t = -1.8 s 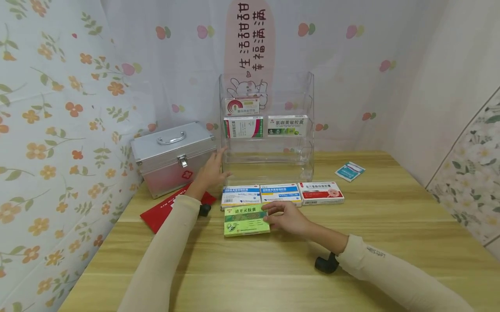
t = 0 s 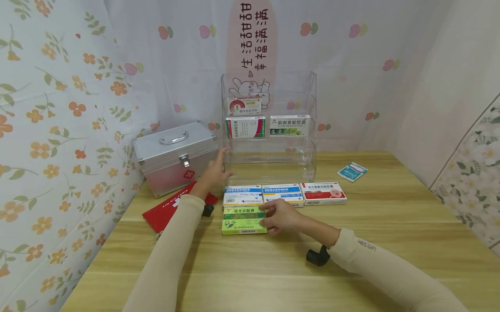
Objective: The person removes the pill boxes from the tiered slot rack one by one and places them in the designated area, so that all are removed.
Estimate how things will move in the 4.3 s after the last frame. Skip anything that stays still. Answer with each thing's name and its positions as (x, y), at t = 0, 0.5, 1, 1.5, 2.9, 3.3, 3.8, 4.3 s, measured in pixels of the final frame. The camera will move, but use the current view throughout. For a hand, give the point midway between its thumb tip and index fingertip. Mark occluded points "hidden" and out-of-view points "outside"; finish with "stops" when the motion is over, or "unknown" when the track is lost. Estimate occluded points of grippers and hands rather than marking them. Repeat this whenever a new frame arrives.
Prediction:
right hand: (261, 218) (262, 219) (270, 210) (280, 186) (302, 138) (302, 131) (301, 127) (296, 127)

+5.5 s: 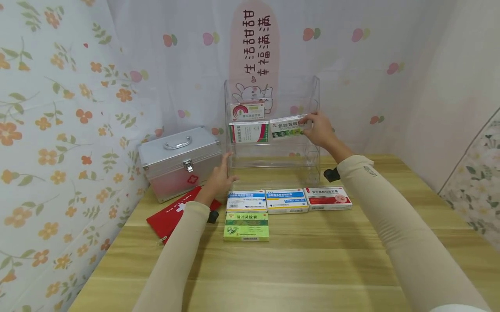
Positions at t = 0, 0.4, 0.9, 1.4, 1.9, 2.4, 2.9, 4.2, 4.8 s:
white pill box with green picture strip: (290, 127) (291, 120) (290, 121) (293, 128) (293, 144) (291, 160) (292, 176) (300, 218) (297, 225)
right hand: (305, 128) (307, 120) (307, 121) (309, 128) (312, 144) (311, 159) (313, 175) (318, 210) (316, 219)

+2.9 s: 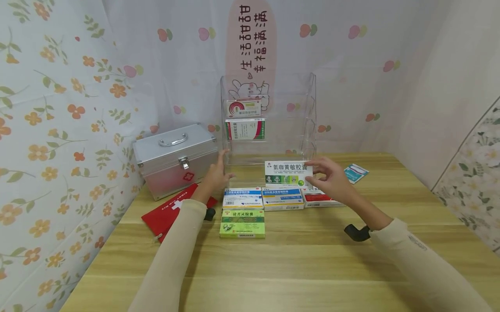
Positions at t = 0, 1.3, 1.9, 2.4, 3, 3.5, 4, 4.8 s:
white pill box with green picture strip: (288, 173) (296, 215) (293, 222) (292, 223) stops
right hand: (309, 172) (314, 207) (312, 216) (310, 220) (308, 221) (308, 221) (307, 210) (293, 188)

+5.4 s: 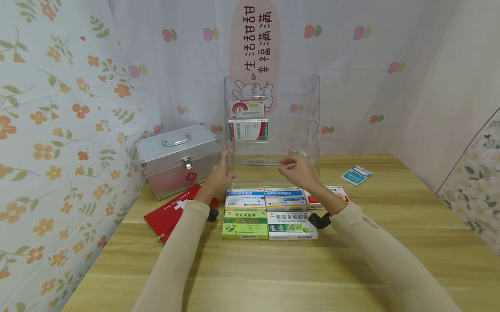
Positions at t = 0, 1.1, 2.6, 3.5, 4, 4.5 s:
white pill box with magenta and green ends: (248, 131) (248, 131) (248, 131) (253, 124) (260, 129) (268, 139)
right hand: (283, 167) (266, 135) (262, 134) (268, 125) (277, 128) (286, 138)

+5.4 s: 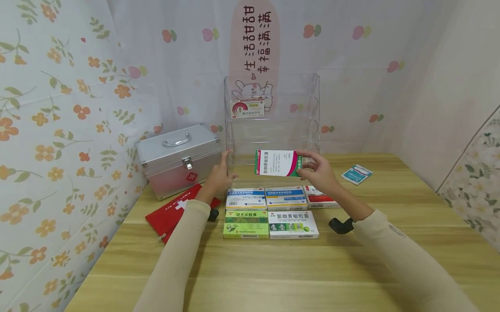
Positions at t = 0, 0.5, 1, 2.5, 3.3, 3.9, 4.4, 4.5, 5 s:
white pill box with magenta and green ends: (279, 163) (294, 177) (310, 191) (342, 217) (342, 219) (341, 219) (339, 219) stops
right hand: (300, 161) (316, 174) (331, 186) (366, 210) (360, 214) (359, 213) (358, 214) (359, 213) (357, 198)

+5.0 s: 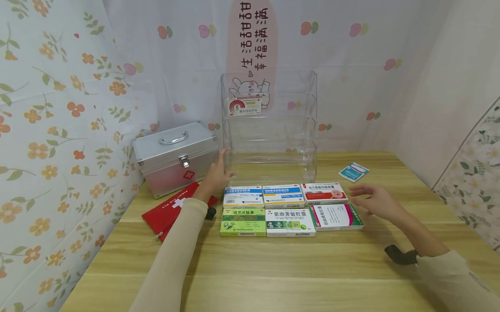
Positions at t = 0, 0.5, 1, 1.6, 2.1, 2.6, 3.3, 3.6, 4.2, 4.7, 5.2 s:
right hand: (353, 196) (341, 183) (331, 172) (316, 157) (302, 142) (291, 131) (277, 120) (269, 118) (259, 110) stops

